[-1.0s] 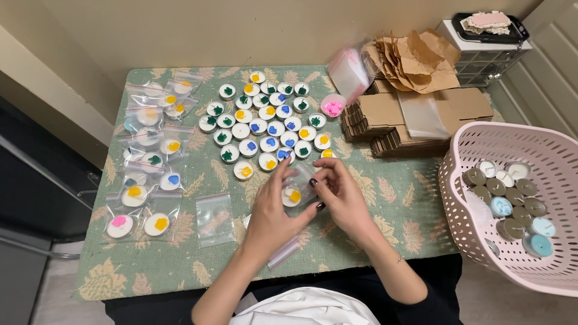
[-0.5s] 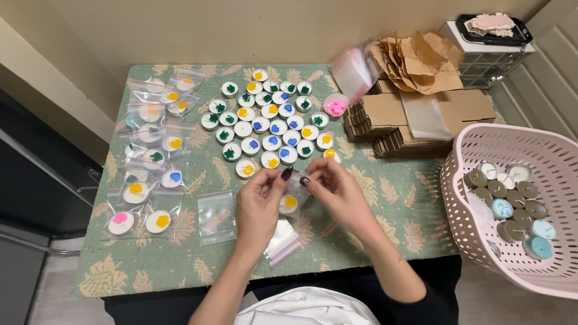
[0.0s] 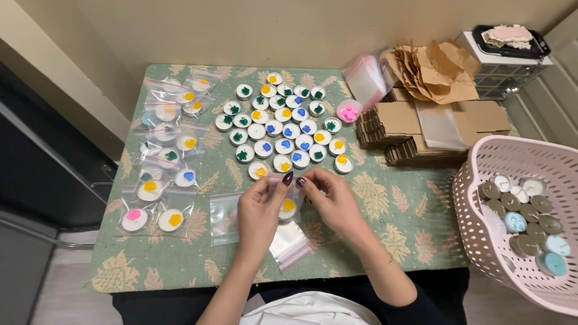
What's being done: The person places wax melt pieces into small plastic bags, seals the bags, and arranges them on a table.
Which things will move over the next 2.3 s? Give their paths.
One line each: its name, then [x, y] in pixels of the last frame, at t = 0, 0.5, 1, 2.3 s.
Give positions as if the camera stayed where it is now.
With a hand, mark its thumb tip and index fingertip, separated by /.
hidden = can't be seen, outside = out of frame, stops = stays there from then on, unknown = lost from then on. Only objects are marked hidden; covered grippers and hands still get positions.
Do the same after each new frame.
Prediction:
clear zip bag with yellow-topped tealight: [287, 202] [205, 165] [173, 138] [173, 138]
left hand: [284, 182]/[288, 181] [194, 147]/[195, 148] [168, 128]/[140, 114] [281, 191]/[276, 173]
right hand: [301, 182]/[300, 186] [311, 182]/[303, 174] [314, 182]/[307, 177] [309, 188]/[311, 169]

